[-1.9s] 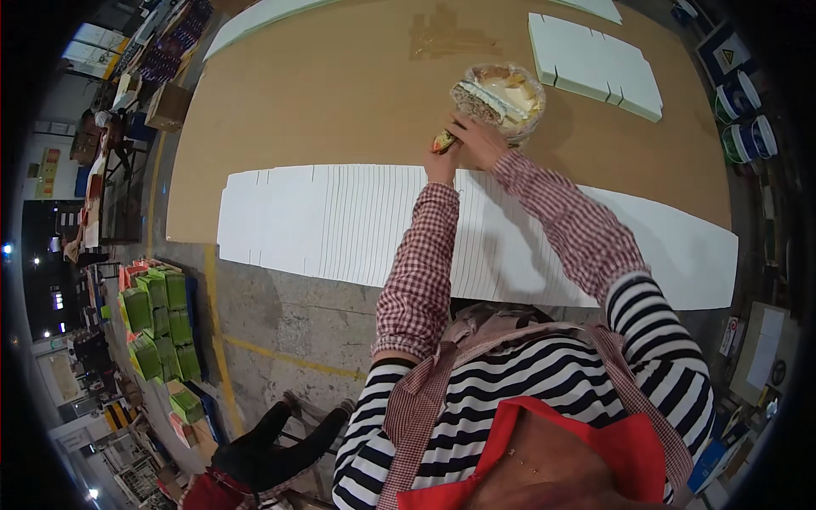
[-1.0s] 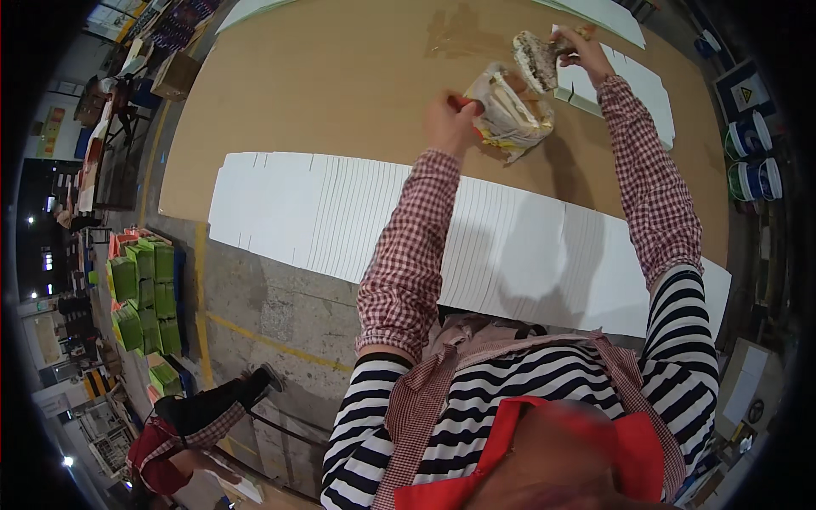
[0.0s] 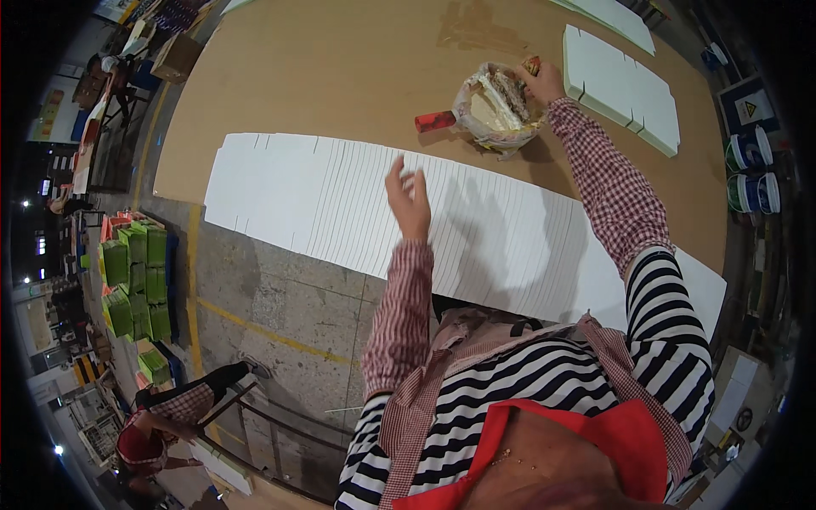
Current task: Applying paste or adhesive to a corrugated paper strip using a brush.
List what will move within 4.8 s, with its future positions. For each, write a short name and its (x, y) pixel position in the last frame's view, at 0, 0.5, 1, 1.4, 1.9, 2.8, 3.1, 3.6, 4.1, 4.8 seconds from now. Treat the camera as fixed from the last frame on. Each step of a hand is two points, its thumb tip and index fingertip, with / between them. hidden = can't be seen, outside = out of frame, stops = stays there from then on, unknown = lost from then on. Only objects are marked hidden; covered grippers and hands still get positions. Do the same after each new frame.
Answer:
wide paste brush: (515, 87) (517, 74) (520, 76) (551, 65) (506, 104) (488, 214) (399, 181) (520, 244) (475, 221) (367, 187)
left hand: (420, 173)/(401, 158) (391, 322)/(377, 314) (382, 323)/(368, 318) (295, 263)/(305, 273) (299, 214)/(305, 219) (299, 217)/(297, 222) (304, 215)/(277, 206) (294, 215)/(298, 193) (294, 211)/(293, 192) (303, 195)/(309, 183)
right hand: (516, 66)/(529, 74) (519, 46)/(525, 53) (527, 47)/(529, 51) (574, 43)/(572, 49) (533, 84)/(523, 90) (490, 208)/(500, 213) (402, 178)/(409, 174) (521, 241)/(528, 245) (479, 218)/(484, 219) (373, 186)/(377, 183)

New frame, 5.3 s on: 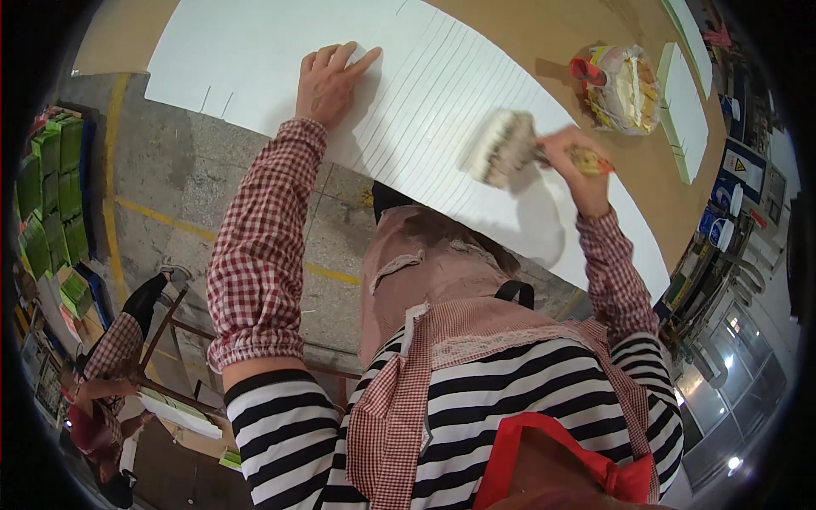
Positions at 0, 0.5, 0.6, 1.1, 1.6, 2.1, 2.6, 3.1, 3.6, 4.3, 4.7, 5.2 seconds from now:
wide paste brush: (525, 149) (530, 141) (493, 104) (474, 82) (508, 113) (492, 102) (465, 72) (484, 90) (454, 62) (456, 83) (455, 91) (433, 88)
right hand: (545, 146)/(549, 153) (545, 142)/(547, 147) (526, 108)/(528, 113) (497, 83)/(502, 90) (527, 111)/(530, 117) (514, 98)/(519, 103) (492, 70)/(496, 76) (503, 80)/(506, 86) (480, 56)/(482, 61) (475, 85)/(481, 87) (469, 90)/(477, 92) (447, 89)/(457, 91)

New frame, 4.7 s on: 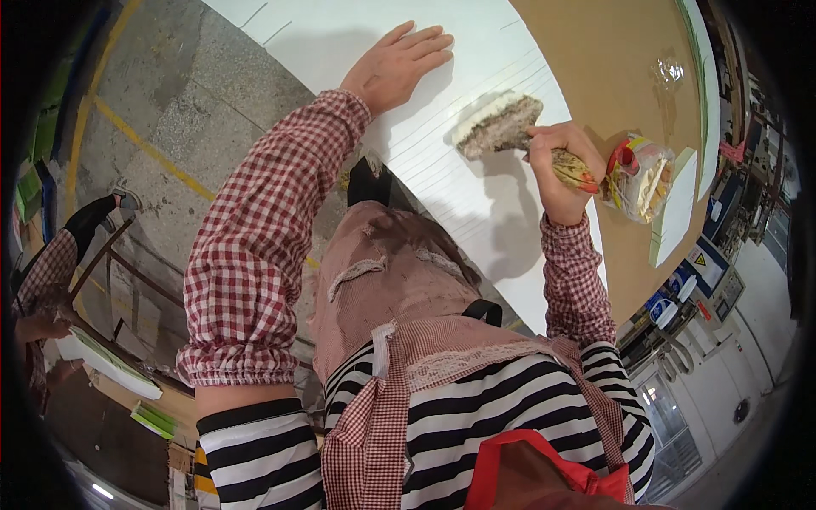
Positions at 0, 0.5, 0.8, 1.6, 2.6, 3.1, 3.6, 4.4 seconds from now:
wide paste brush: (516, 135) (498, 123) (489, 121) (483, 131) (518, 189) (531, 203) (516, 182) (523, 185)
left hand: (415, 62)/(447, 51) (418, 60)/(448, 48) (416, 61)/(442, 41) (414, 57)/(438, 39) (412, 49)/(434, 34) (411, 45)/(428, 30) (390, 56)/(426, 40) (378, 44)/(413, 25)
right hand: (531, 142)/(536, 146) (512, 131)/(520, 137) (504, 131)/(515, 139) (488, 141)/(503, 143) (525, 194)/(534, 198) (544, 206)/(552, 209) (527, 187)/(535, 191) (537, 197)/(544, 198)

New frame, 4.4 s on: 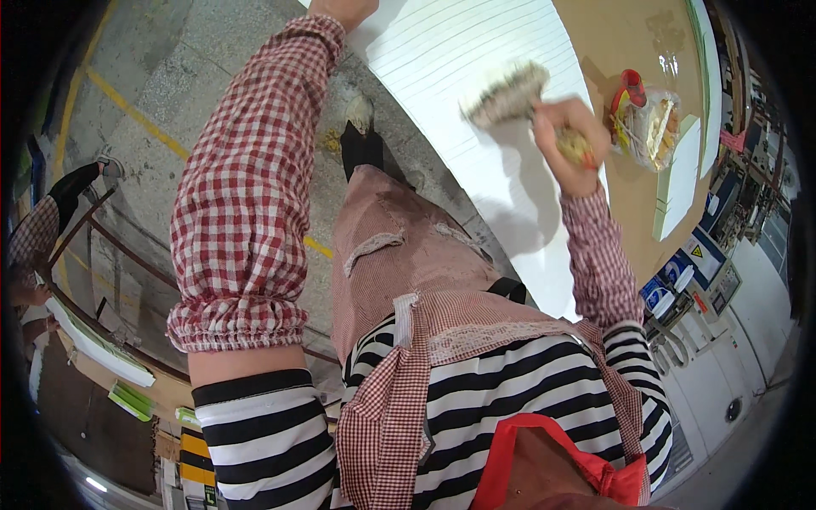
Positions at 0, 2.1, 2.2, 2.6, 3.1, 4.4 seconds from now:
wide paste brush: (524, 107) (610, 94) (613, 86) (586, 81) (576, 117) (588, 178)
left hand: outside (378, 92)/(347, 80) stops
right hand: (540, 120)/(548, 122) (668, 141)/(649, 114) (673, 136)/(653, 107) (611, 84)/(600, 76) (595, 120)/(593, 119) (604, 174)/(602, 173)

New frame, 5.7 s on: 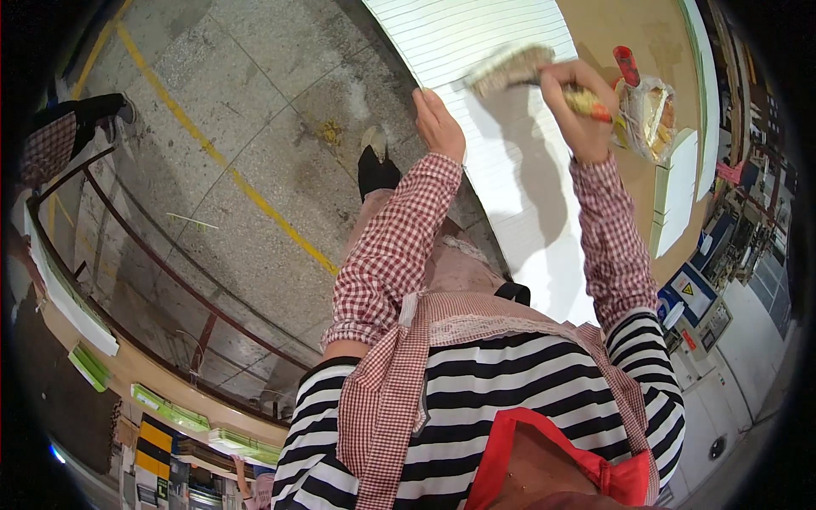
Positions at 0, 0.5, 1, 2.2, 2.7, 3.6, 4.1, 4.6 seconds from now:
wide paste brush: (529, 74) (525, 75) (540, 95) (532, 79) outside outside outside outside
left hand: (428, 89)/(413, 89) (427, 90)/(415, 86) (441, 120)/(438, 106) (422, 79)/(421, 74) (393, 18)/outside (380, 20)/outside stops
right hand: (544, 81)/(549, 80) (537, 85)/(547, 87) (553, 111)/(562, 111) (539, 86)/(548, 86) outside outside outside outside

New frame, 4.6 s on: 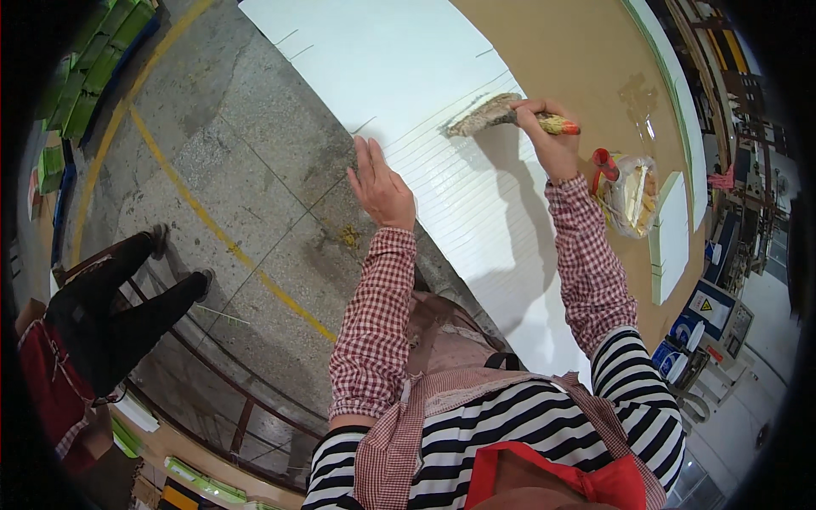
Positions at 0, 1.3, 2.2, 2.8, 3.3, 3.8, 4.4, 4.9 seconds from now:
wide paste brush: (505, 113) (480, 118) (469, 161) (530, 222) (573, 300) (611, 239) (586, 264) (581, 267)
left hand: (387, 169)/(370, 139) (388, 162)/(373, 136) (383, 159)/(368, 131) (396, 195)/(362, 178) (441, 246)/(425, 236) (434, 246)/(419, 235) (457, 277)/(442, 262) (460, 288)/(444, 274)
right hand: (518, 110)/(518, 113) (491, 115)/(497, 117) (469, 154)/(478, 148) (538, 229)/(545, 225) (580, 301)/(583, 301) (635, 244)/(623, 235) (596, 262)/(595, 266) (593, 266)/(592, 270)

